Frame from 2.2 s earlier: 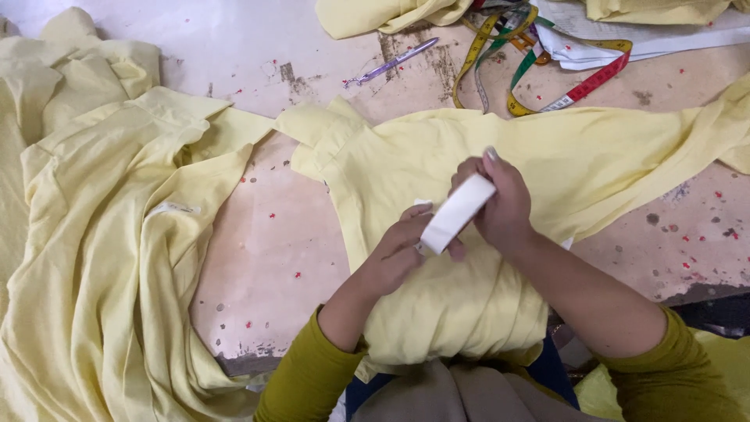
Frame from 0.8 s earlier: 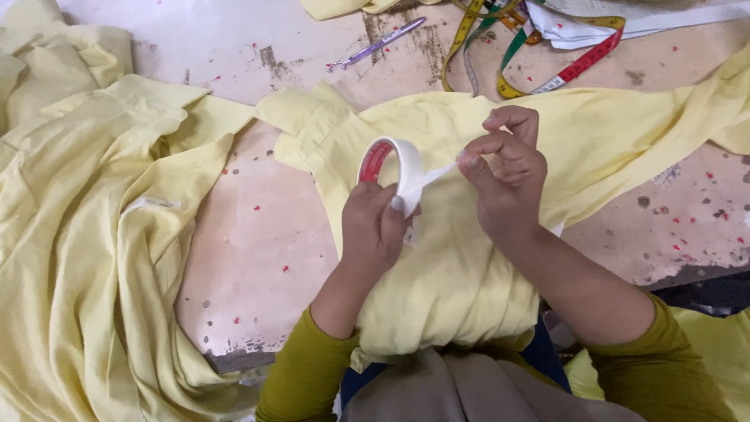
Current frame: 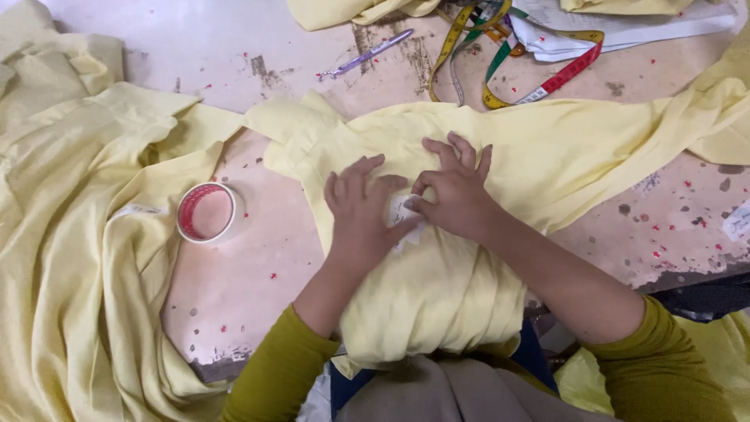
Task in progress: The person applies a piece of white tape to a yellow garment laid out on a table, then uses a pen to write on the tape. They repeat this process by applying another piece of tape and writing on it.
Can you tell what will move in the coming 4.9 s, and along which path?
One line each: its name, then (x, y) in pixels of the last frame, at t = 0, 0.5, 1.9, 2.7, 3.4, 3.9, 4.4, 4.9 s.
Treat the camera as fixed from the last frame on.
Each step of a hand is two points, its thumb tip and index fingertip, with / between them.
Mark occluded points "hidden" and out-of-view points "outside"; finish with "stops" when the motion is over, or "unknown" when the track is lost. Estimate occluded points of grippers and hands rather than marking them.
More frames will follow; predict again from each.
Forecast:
purple pen with curved ornament: (369, 54) (369, 54) (480, 188) (465, 193) (467, 190) (474, 187) (463, 190) (475, 169)
left hand: (415, 223)/(399, 185) (413, 250)/(399, 187) (412, 240)/(410, 201) stops
right hand: (408, 203)/(416, 198) (428, 156)/(431, 134) (414, 215)/(431, 211) (408, 213)/(426, 214) (409, 206)/(427, 212) (417, 204)/(431, 205) (413, 212)/(426, 211) (414, 199)/(430, 199)

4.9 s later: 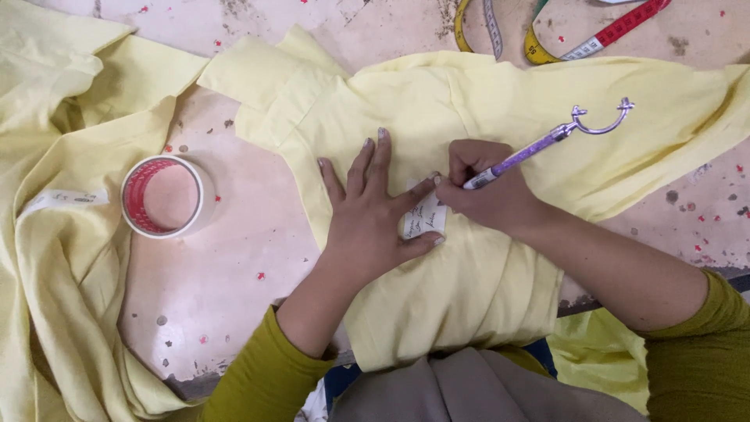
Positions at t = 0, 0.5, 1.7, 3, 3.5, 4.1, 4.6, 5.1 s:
purple pen with curved ornament: (530, 151) (507, 174) (521, 157) (520, 150) (517, 150) (517, 153) (518, 153) (531, 145)
right hand: (441, 184)/(466, 188) (440, 200)/(461, 201) (448, 181)/(472, 185) (449, 170)/(472, 178) (446, 171)/(470, 176) (452, 169)/(473, 175) (451, 166)/(472, 176) (458, 162)/(479, 169)

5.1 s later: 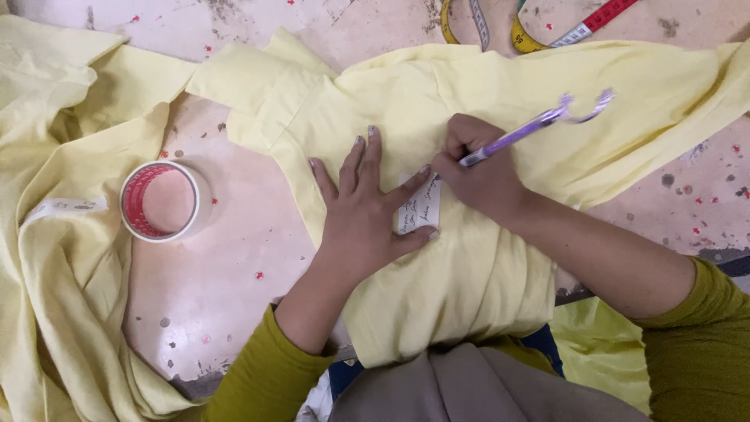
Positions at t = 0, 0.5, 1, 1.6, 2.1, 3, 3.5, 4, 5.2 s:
purple pen with curved ornament: (518, 135) (539, 163) (508, 179) (506, 182) (502, 166) (508, 164) (509, 161) (539, 119) (511, 159)
right hand: (447, 155)/(468, 162) (432, 168)/(464, 161) (435, 203)/(457, 204) (436, 197)/(458, 201) (434, 190)/(456, 194) (438, 180)/(460, 185) (437, 178)/(460, 185) (453, 141)/(475, 154) (438, 180)/(462, 183)

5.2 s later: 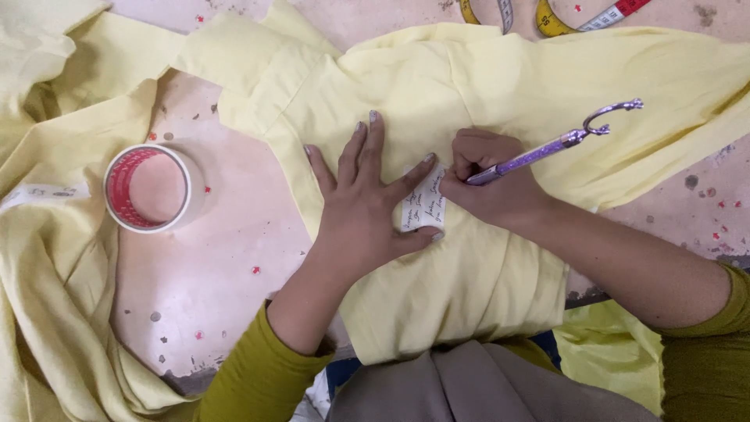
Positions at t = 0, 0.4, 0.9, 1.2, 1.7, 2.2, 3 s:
white tape roll with red core: (152, 188) (152, 188) (152, 188) (152, 188) (123, 191) (146, 126) (100, 174)
strip of white tape: (434, 199) (434, 199) (434, 199) (434, 199) (434, 199) (434, 199) (487, 135)
purple pen with curved ornament: (533, 156) (531, 157) (533, 153) (568, 104) outside outside hidden
pale yellow garment: (446, 183) (446, 183) (446, 183) (446, 183) (446, 183) (446, 183) (500, 168)
left hand: (437, 234)/(434, 161) (437, 234)/(433, 161) (436, 237)/(433, 162) (439, 238)/(433, 161) (195, 192)/(188, 178) (172, 163)/(170, 152) (389, 271)/(374, 247)
right hand: (450, 175)/(477, 181) (449, 171)/(478, 179) (451, 168)/(478, 176) (498, 116)/(511, 127) outside outside (621, 78)/(627, 61)

